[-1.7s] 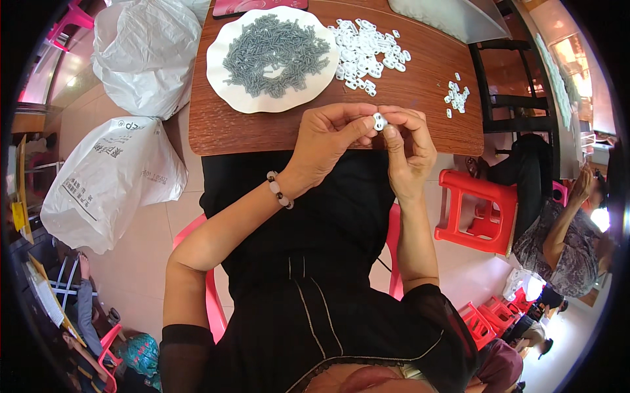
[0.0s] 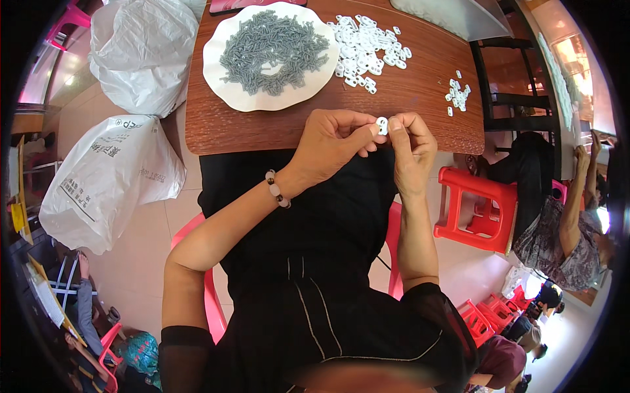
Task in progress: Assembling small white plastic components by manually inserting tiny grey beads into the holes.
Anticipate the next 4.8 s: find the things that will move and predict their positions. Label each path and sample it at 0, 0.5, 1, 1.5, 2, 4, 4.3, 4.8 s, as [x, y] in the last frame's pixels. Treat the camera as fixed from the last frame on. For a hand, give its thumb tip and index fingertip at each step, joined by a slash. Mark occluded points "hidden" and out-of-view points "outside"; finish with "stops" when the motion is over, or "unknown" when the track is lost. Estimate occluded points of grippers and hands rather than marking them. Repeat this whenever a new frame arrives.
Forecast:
small white plastic component: [382, 126] [382, 126] [391, 131] [397, 136] [397, 138] [401, 142] [397, 137] [386, 123]
left hand: [376, 129]/[380, 125] [376, 129]/[380, 124] [381, 126]/[384, 132] [389, 138]/[391, 150] [388, 137]/[390, 144] [392, 146]/[393, 150] [387, 138]/[389, 142] [377, 123]/[377, 130]
right hand: [394, 121]/[390, 128] [394, 120]/[388, 128] [398, 135]/[388, 107] [392, 149]/[383, 118] [387, 152]/[382, 119] [403, 153]/[386, 129] [405, 153]/[384, 117] [395, 131]/[375, 104]

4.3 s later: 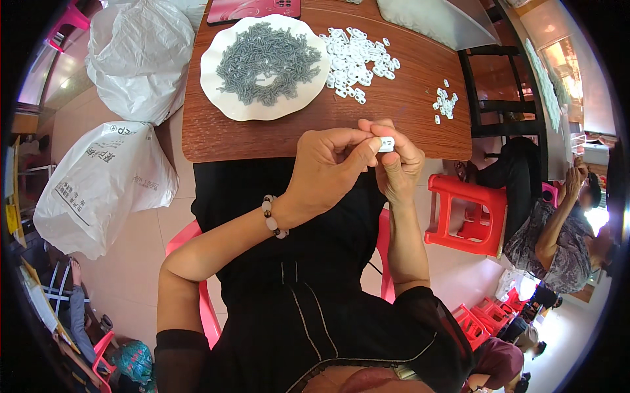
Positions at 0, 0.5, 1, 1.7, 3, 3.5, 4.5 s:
small white plastic component: [386, 144] [375, 131] [369, 127] [364, 126] [384, 117] stops
left hand: [376, 146]/[378, 150] [366, 132]/[366, 139] [362, 128]/[362, 131] [357, 124]/[358, 127] [376, 116]/[378, 121] stops
right hand: [393, 160]/[373, 126] [384, 139]/[364, 114] [373, 132]/[357, 112] [366, 131]/[355, 113] [381, 123]/[379, 104] [384, 123]/[383, 110] [387, 121]/[384, 107]

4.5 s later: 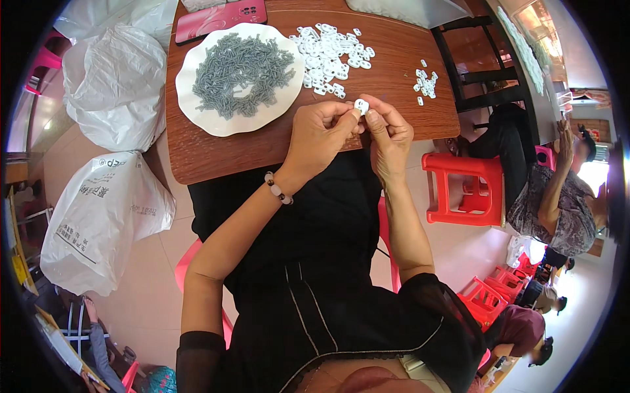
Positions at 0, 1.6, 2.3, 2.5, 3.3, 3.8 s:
small white plastic component: [361, 106] [363, 106] [362, 106] [362, 106] [364, 112] [368, 117]

